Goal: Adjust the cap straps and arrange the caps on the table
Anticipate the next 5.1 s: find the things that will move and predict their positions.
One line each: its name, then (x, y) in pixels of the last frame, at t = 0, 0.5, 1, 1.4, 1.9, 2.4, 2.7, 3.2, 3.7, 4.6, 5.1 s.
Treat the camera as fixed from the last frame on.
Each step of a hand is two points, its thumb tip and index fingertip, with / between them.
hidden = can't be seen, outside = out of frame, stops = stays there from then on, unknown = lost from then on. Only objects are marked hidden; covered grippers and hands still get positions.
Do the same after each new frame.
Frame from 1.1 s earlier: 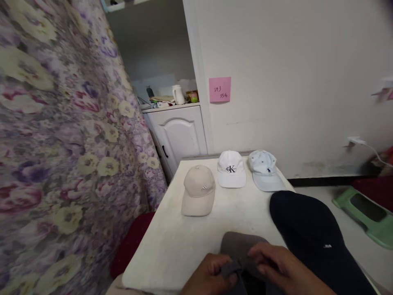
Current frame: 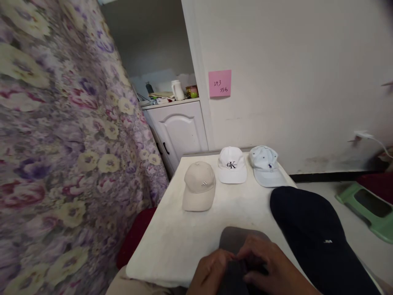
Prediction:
left hand: (224, 254)/(237, 271) (237, 271)/(235, 279) (237, 271)/(235, 273) (236, 271)/(233, 272) (240, 271)/(236, 272) (243, 274)/(236, 273) (240, 282)/(231, 274) (243, 275)/(236, 277) stops
right hand: (249, 281)/(238, 266) (252, 285)/(238, 268) (252, 285)/(238, 270) (250, 285)/(242, 268) (251, 284)/(243, 269) (253, 283)/(244, 270) (253, 285)/(245, 270) (253, 287)/(244, 272) (253, 286)/(244, 272) (252, 288)/(244, 273) (250, 290)/(243, 274)

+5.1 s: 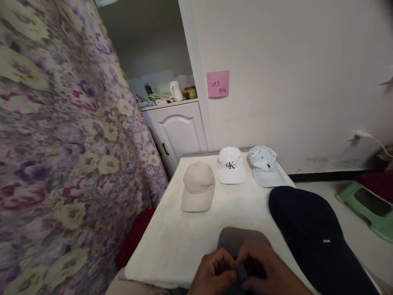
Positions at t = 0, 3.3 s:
gray baseball cap: (241, 258) (246, 273)
left hand: (241, 276)/(233, 275) (203, 224)/(203, 224)
right hand: (249, 290)/(242, 275) (290, 212)/(265, 215)

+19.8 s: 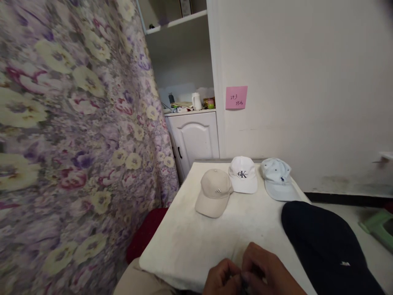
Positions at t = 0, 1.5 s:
right hand: (250, 280)/(250, 280) (249, 294)/(244, 284)

